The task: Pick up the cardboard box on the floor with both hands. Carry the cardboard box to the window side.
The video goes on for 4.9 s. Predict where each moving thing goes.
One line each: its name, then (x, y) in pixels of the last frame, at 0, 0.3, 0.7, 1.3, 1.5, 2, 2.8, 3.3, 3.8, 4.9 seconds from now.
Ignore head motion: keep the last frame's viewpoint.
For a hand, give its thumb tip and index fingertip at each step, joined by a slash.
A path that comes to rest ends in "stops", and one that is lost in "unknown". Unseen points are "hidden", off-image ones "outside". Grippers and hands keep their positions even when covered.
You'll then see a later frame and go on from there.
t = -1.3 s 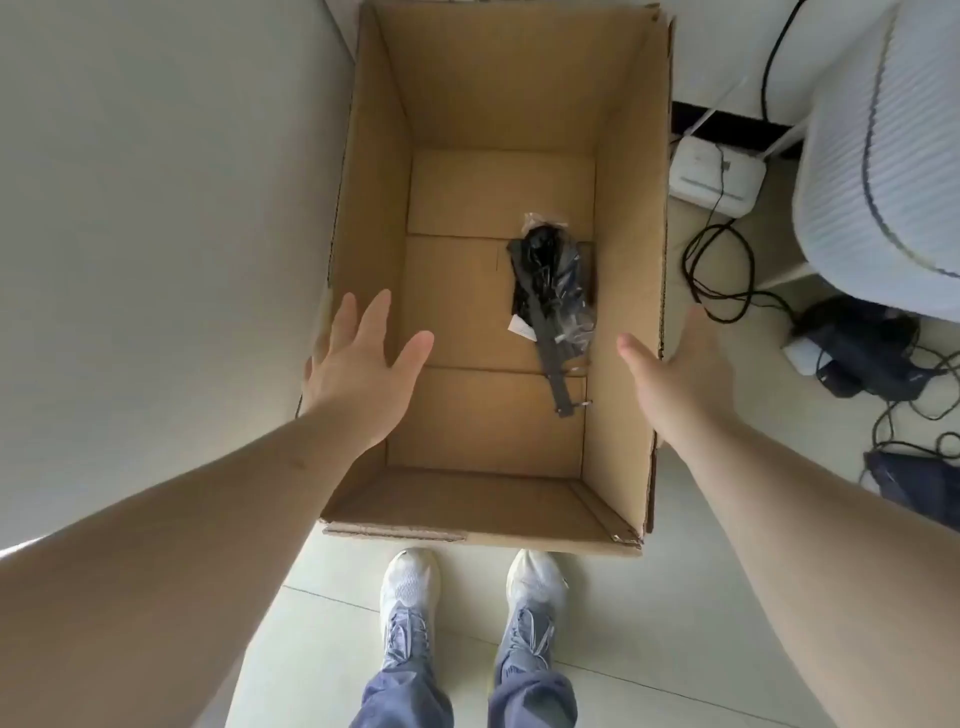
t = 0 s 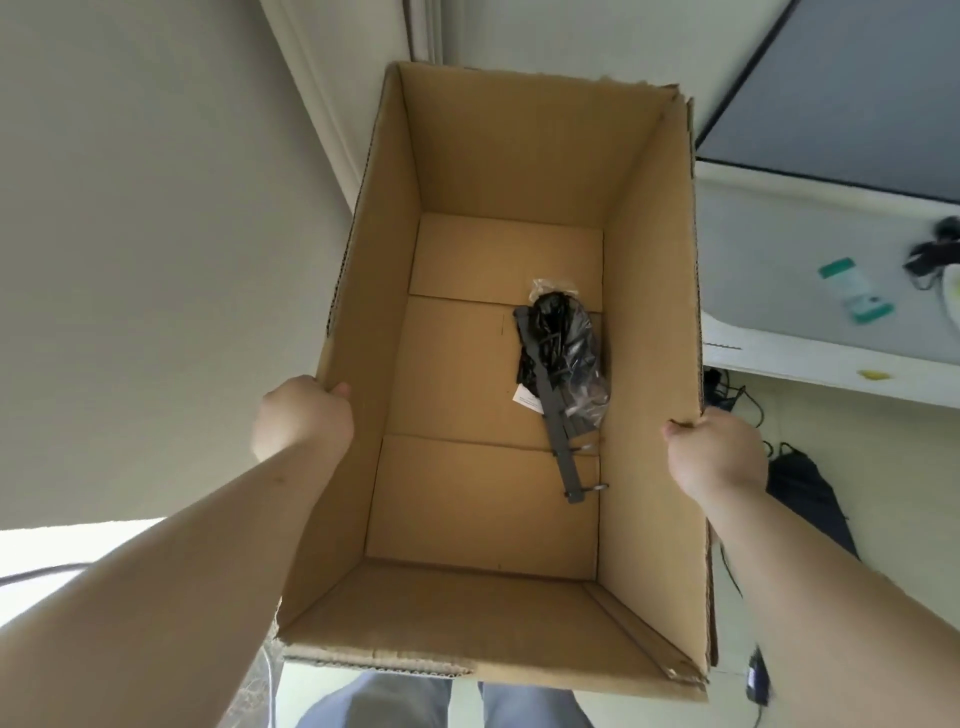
open brown cardboard box: (502, 383) (538, 430) (588, 623) outside outside outside outside hidden hidden outside
left hand: (333, 384)/(325, 411) (299, 412)/(290, 446) (293, 643)/(293, 671) outside outside outside unknown
right hand: (671, 419)/(684, 443) (777, 474)/(795, 513) (845, 597)/(889, 653) outside outside outside outside unknown

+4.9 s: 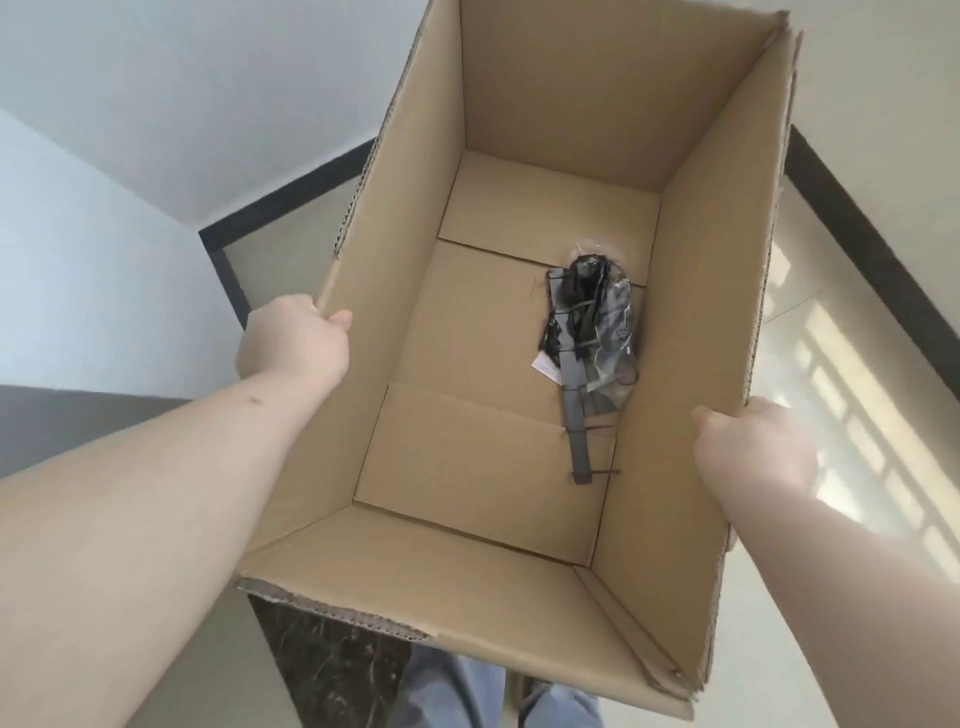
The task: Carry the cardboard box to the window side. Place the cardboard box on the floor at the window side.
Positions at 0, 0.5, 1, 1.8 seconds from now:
open brown cardboard box: (518, 345) (440, 300) (385, 225) (327, 193)
left hand: (335, 310)/(320, 339) (304, 254)/(285, 265) (379, 329)/(376, 303) (212, 344)/(237, 337)
right hand: (714, 418)/(727, 442) (571, 353)/(576, 365) (420, 344)/(418, 347) (350, 267)/(358, 278)

